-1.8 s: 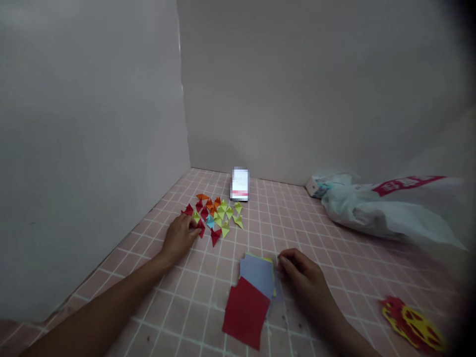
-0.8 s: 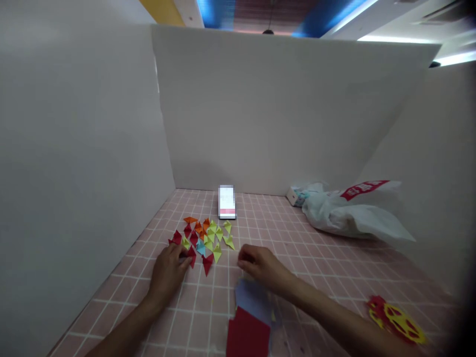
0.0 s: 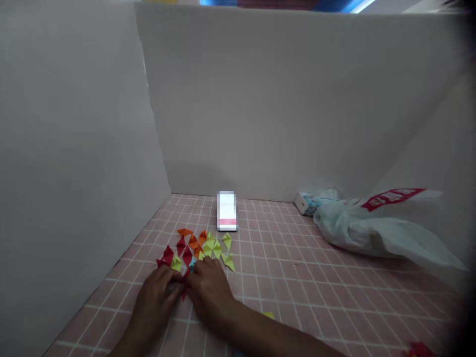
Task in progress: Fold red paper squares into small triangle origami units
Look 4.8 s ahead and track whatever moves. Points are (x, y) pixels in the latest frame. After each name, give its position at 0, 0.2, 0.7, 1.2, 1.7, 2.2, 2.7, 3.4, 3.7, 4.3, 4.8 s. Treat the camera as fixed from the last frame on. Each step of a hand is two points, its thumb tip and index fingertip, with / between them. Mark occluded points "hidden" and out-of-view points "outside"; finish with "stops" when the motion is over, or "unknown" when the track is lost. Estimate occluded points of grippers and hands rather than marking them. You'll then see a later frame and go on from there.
right hand: (187, 286)/(189, 286) (187, 288)/(189, 288) (189, 285)/(190, 285) (191, 288)/(190, 285) (197, 281)/(192, 287) (196, 283)/(192, 290) (193, 282)/(192, 290) stops

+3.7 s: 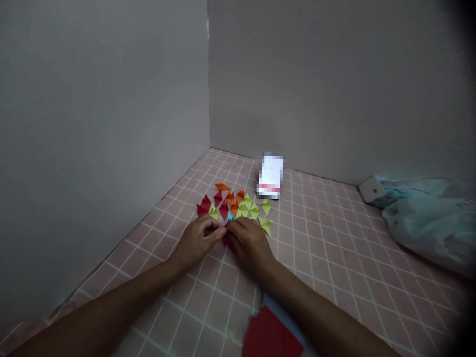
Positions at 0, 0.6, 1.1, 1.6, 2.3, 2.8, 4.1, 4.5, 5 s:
red paper square: (271, 337) (271, 337) (271, 337) (271, 337) (271, 337) (271, 337) (271, 337) (271, 337) (266, 353)
left hand: (224, 228)/(223, 233) (222, 230)/(223, 231) (220, 227)/(220, 237) (221, 229)/(221, 237) (222, 229)/(220, 238) (222, 228)/(219, 236) (202, 212)/(205, 210) (251, 286)/(254, 280) (257, 321)/(256, 318)
right hand: (228, 230)/(226, 237) (227, 231)/(226, 238) (228, 232)/(226, 237) (228, 232)/(225, 238) (227, 233)/(226, 238) (228, 231)/(226, 238) (280, 253)/(277, 255) (281, 348)/(285, 309) (289, 335)/(291, 334)

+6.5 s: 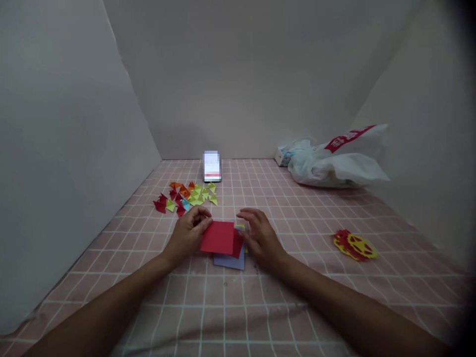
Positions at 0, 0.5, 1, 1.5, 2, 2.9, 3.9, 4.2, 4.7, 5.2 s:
red paper square: (218, 238) (235, 232) (234, 231) (232, 238) (232, 238) (232, 239) (230, 246) (230, 246) (233, 247) (234, 245)
left hand: (212, 219)/(209, 219) (220, 224)/(223, 220) (224, 230)/(218, 241) (227, 233)/(219, 240) (226, 234)/(222, 230) (218, 232)/(221, 234) (229, 236)/(227, 245) (229, 236)/(227, 243) (230, 241)/(231, 248) (233, 235)/(230, 244)
right hand: (242, 230)/(236, 217) (246, 229)/(245, 235) (243, 227)/(249, 240) (238, 235)/(245, 241) (240, 234)/(240, 230) (249, 238)/(245, 243) (245, 244)/(240, 252) (245, 245)/(240, 253) (236, 240)/(240, 253) (239, 239)/(242, 249)

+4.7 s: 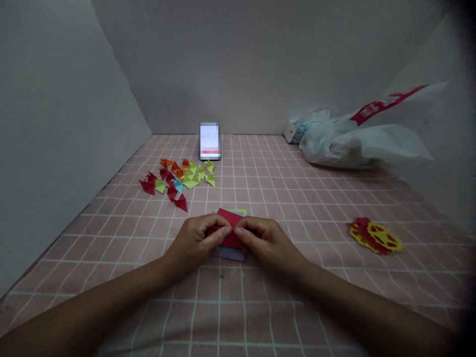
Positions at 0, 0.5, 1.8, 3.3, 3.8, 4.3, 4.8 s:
red paper square: (231, 237) (232, 235) (232, 226) (232, 231) (232, 237) (229, 228) (227, 228)
left hand: (227, 230)/(228, 238) (231, 224)/(227, 233) (230, 226)/(230, 236) (230, 226)/(227, 241) (234, 230)/(224, 244) (229, 223)/(220, 238) (227, 222)/(221, 227)
right hand: (235, 229)/(239, 244) (238, 228)/(242, 240) (233, 223)/(239, 240) (235, 224)/(239, 231) (241, 217)/(242, 240) (231, 229)/(242, 246) (237, 222)/(245, 238)

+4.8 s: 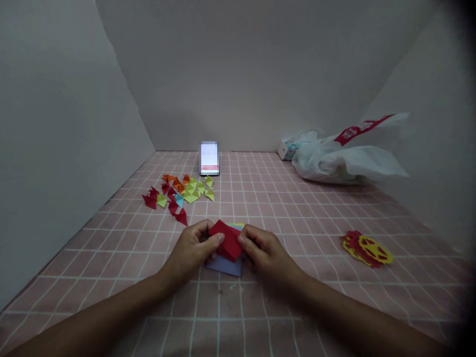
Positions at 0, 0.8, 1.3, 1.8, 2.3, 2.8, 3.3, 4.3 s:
red paper square: (227, 241) (233, 248) (230, 251) (229, 253) (230, 255) (227, 254) stops
left hand: (227, 235)/(221, 240) (230, 240)/(224, 250) (231, 239)/(225, 250) (233, 243)/(225, 249) (234, 248)/(226, 248) (230, 245)/(226, 244) (231, 240)/(226, 243) (231, 241)/(225, 236)
right hand: (236, 235)/(244, 251) (240, 234)/(246, 246) (236, 240)/(237, 244) (239, 244)/(237, 237) (237, 248)/(240, 243) (241, 244)/(240, 243) (241, 247)/(240, 248) (237, 238)/(242, 254)

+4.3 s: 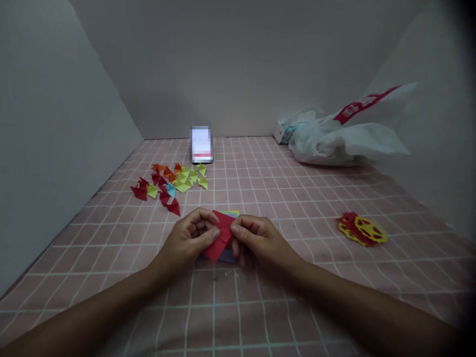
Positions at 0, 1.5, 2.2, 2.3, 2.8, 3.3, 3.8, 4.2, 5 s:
red paper square: (218, 244) (216, 244) (215, 255) (215, 254) (214, 248) (216, 255) (216, 237) (218, 236) (220, 231)
left hand: (223, 229)/(217, 225) (222, 236)/(211, 243) (224, 243)/(215, 250) (224, 243)/(216, 251) (223, 240)/(212, 244) (224, 245)/(215, 251) (217, 232)/(202, 245) (221, 227)/(222, 246) (226, 242)/(224, 244)
right hand: (229, 226)/(235, 241) (234, 220)/(235, 241) (223, 240)/(237, 258) (224, 238)/(237, 258) (233, 219)/(238, 245) (225, 236)/(240, 255) (230, 234)/(228, 224) (231, 234)/(233, 241) (224, 240)/(234, 247)

